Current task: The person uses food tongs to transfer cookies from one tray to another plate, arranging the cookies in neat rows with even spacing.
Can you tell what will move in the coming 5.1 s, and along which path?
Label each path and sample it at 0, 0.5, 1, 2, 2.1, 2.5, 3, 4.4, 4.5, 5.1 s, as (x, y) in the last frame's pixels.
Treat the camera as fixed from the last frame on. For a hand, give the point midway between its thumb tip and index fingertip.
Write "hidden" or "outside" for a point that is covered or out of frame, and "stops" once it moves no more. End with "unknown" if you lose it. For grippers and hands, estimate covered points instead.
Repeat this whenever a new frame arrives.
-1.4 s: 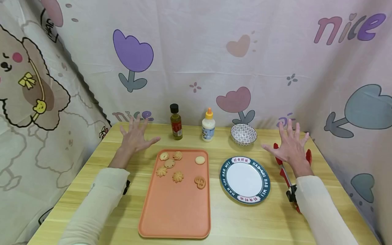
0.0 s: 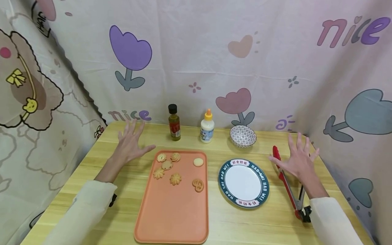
red and steel food tongs: (291, 182) (291, 182) (291, 182) (294, 182) (294, 182) (293, 176) (279, 167) (231, 166) (229, 167) (224, 164)
left hand: (144, 134) (148, 144) (151, 159) (150, 175) stops
right hand: (279, 146) (287, 156) (294, 171) (289, 179) (289, 179) (288, 170) (273, 163) (220, 166) (219, 167) (214, 168)

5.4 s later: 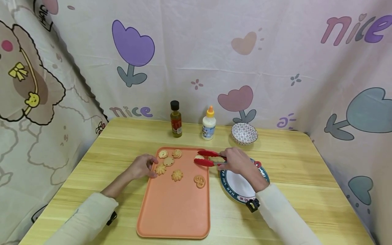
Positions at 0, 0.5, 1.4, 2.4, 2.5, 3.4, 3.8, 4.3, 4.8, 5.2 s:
red and steel food tongs: (227, 161) (232, 160) (267, 172) (262, 174) (258, 173) (235, 177) (231, 178) (231, 177) (240, 174) (254, 174)
plain round cookie: (200, 157) (202, 156) (234, 161) (237, 167) stops
pretzel-shaped cookie: (199, 181) (199, 181) (199, 181) (199, 181) (199, 181) (199, 181) (199, 181) (199, 179) (206, 173) (219, 169)
right hand: (216, 166) (221, 164) (255, 171) (250, 174) (246, 174) (222, 182) (219, 183) (219, 182) (228, 178) (242, 176)

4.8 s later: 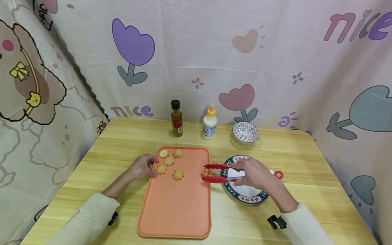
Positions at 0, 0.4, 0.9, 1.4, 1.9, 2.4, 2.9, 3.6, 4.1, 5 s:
red and steel food tongs: (241, 174) (255, 173) (275, 171) (285, 176) (285, 177) (278, 173) (254, 170) (221, 172) (209, 175) (214, 176)
pretzel-shaped cookie: (207, 173) (220, 168) (239, 161) (249, 164) stops
right hand: (229, 178) (243, 175) (263, 172) (272, 176) (273, 178) (265, 173) (242, 170) (209, 175) (197, 178) (202, 179)

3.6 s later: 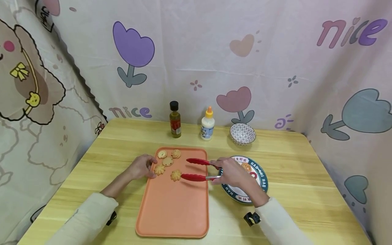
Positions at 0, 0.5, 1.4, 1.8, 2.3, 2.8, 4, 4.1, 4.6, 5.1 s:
red and steel food tongs: (219, 171) (207, 175) (212, 175) (219, 174) (236, 176) (257, 180) (262, 182) (259, 180) (240, 170) (216, 162)
flower-shaped cookie: (176, 176) (176, 176) (181, 174) (187, 172) (203, 169) (223, 169) (230, 176) stops
right hand: (207, 175) (195, 178) (200, 178) (207, 178) (225, 177) (246, 180) (251, 182) (248, 180) (229, 171) (204, 165)

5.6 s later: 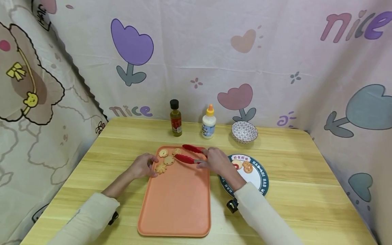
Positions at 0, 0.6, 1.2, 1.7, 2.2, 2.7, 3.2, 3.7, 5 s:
red and steel food tongs: (206, 159) (202, 159) (207, 160) (220, 164) (242, 170) (268, 178) (282, 187) (285, 189) (231, 166)
swirl butter cookie: (177, 152) (177, 152) (181, 153) (192, 155) (209, 159) (231, 166) (242, 174) (244, 176) hidden
right hand: (196, 162) (191, 165) (196, 164) (210, 166) (230, 171) (257, 179) (269, 188) (271, 190) (219, 169)

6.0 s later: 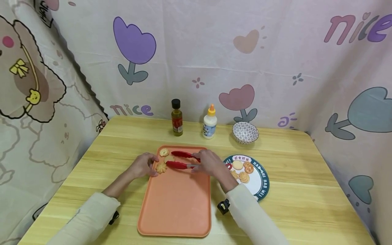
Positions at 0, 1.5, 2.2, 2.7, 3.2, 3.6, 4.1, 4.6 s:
red and steel food tongs: (198, 163) (229, 164) (263, 178) (293, 188) (302, 197) (300, 196) (290, 187) (252, 176)
round speckled cookie: (170, 159) (196, 157) (226, 164) (250, 171) (258, 177) (257, 177) (257, 177) hidden
right hand: (188, 165) (217, 166) (252, 177) (279, 188) (288, 196) (286, 194) (275, 187) (240, 177)

